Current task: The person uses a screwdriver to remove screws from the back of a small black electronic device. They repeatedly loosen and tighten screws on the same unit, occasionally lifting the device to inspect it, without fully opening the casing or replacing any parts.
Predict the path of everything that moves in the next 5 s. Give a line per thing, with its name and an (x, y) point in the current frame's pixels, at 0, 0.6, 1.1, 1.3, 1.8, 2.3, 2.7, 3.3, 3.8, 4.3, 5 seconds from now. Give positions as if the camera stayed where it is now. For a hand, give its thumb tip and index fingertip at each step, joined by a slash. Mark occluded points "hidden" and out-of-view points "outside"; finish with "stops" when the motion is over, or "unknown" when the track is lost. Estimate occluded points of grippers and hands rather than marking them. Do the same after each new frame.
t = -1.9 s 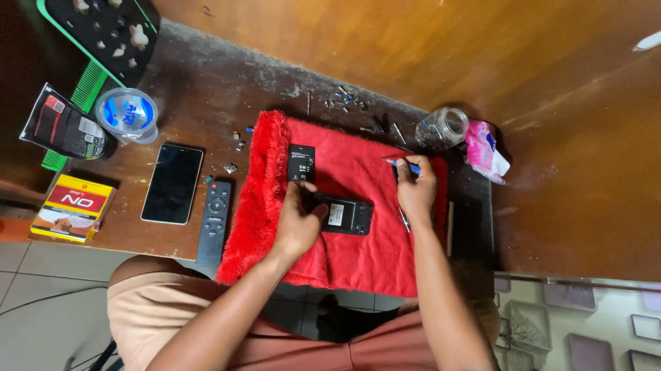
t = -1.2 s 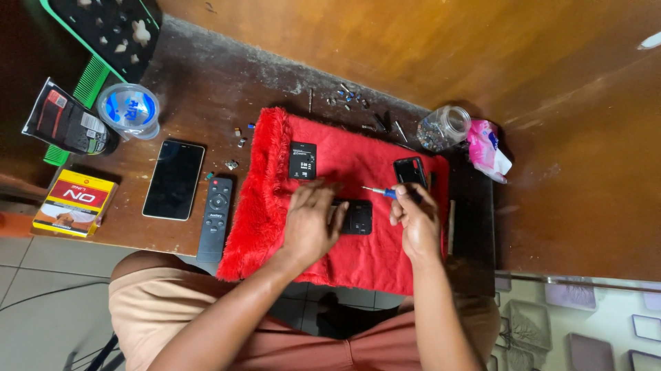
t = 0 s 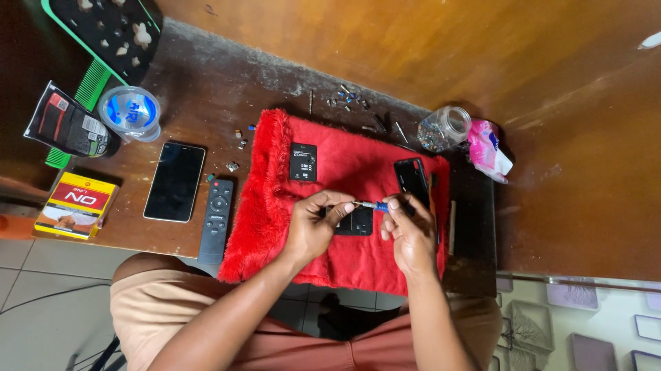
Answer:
blue-handled screwdriver: (380, 206) (378, 207) (389, 202) (391, 203) (385, 206) (387, 210) (396, 206) (382, 208) (365, 205) (358, 202) (370, 198)
left hand: (354, 205)/(355, 198) (356, 205)/(357, 198) (333, 191)/(331, 192) (333, 193)/(333, 191) (357, 198)/(357, 196) (360, 201)/(360, 201) (329, 198)/(320, 185) (330, 217)/(317, 193) (329, 207)/(327, 186) stops
right hand: (390, 201)/(386, 199) (388, 202)/(382, 200) (401, 199)/(395, 197) (402, 200)/(398, 197) (398, 205)/(394, 201) (394, 211)/(391, 205) (403, 207)/(404, 198) (387, 207)/(391, 199) (365, 207)/(372, 198) (359, 203)/(366, 195) (383, 197)/(381, 193)

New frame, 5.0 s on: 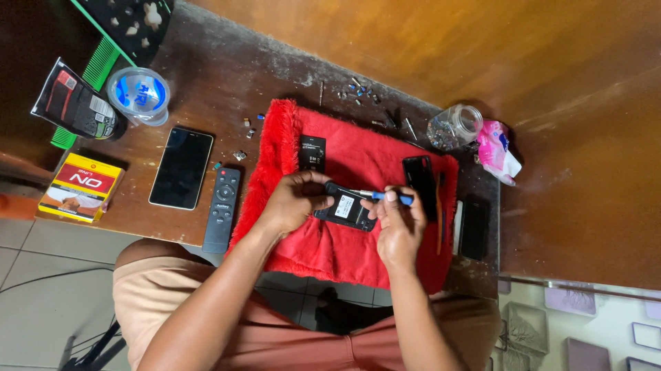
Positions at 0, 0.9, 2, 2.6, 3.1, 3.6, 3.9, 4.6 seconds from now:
blue-handled screwdriver: (378, 195) (417, 201) (378, 181) (408, 192) (392, 203) (399, 207) stops
black phone with open back and white label: (344, 207) (343, 191) (326, 143) (349, 191) (356, 188) stops
left hand: (335, 203)/(333, 181) (312, 181)/(316, 165) (291, 153)/(289, 138) (336, 197)/(335, 172) (366, 210)/(368, 195) (360, 206)/(360, 201) (364, 209)/(363, 202) (363, 212)/(362, 200)
right hand: (391, 195)/(389, 190) (441, 198)/(424, 197) (375, 179)/(381, 176) (417, 189)/(415, 186) (402, 199)/(395, 197) (405, 204)/(405, 200) (408, 206)/(407, 201) (402, 212)/(403, 205)

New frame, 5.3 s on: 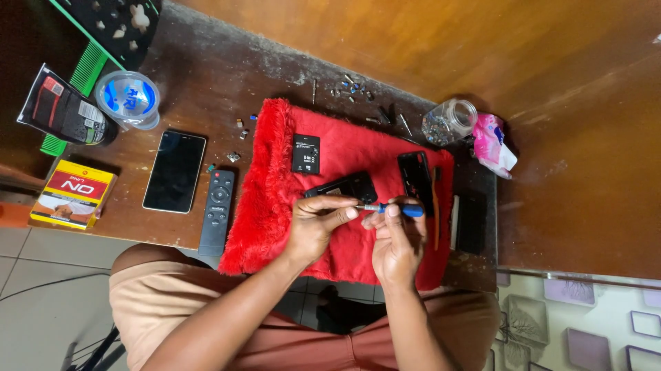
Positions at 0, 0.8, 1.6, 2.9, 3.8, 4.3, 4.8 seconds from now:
blue-handled screwdriver: (387, 208) (391, 211) (390, 207) (388, 208) (387, 211) (397, 206) (346, 184)
black phone with open back and white label: (343, 190) (343, 190) (343, 190) (343, 190) (343, 190) (343, 190) (329, 197)
left hand: (359, 213)/(352, 199) (361, 216)/(355, 201) (359, 213)/(348, 173) (349, 199)/(344, 190) (352, 203)/(347, 196) (326, 195)/(322, 194) (308, 207)/(304, 205)
right hand: (392, 209)/(393, 204) (395, 211)/(397, 205) (398, 205)/(397, 202) (394, 206)/(396, 204) (385, 213)/(391, 207) (397, 207)/(402, 202) (344, 183)/(351, 178)

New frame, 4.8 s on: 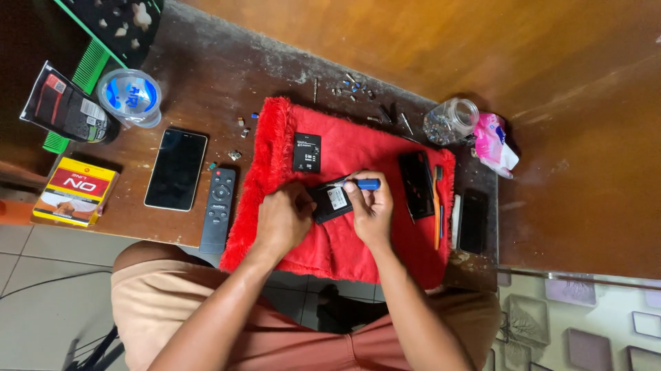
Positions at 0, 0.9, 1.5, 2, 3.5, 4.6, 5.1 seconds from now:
blue-handled screwdriver: (352, 184) (360, 194) (359, 194) (356, 201) (355, 213) stops
black phone with open back and white label: (337, 198) (350, 199) (347, 201) (352, 200) (356, 197) stops
left hand: (314, 207)/(309, 205) (327, 195)/(324, 191) (329, 198)/(326, 193) (328, 199)/(326, 194) (333, 202)/(330, 198) stops
right hand: (350, 183)/(357, 179) (356, 193)/(364, 189) (350, 193)/(363, 184) (360, 209)/(364, 199) (343, 223)/(363, 207) (352, 217)/(359, 215) (351, 214)/(353, 213)

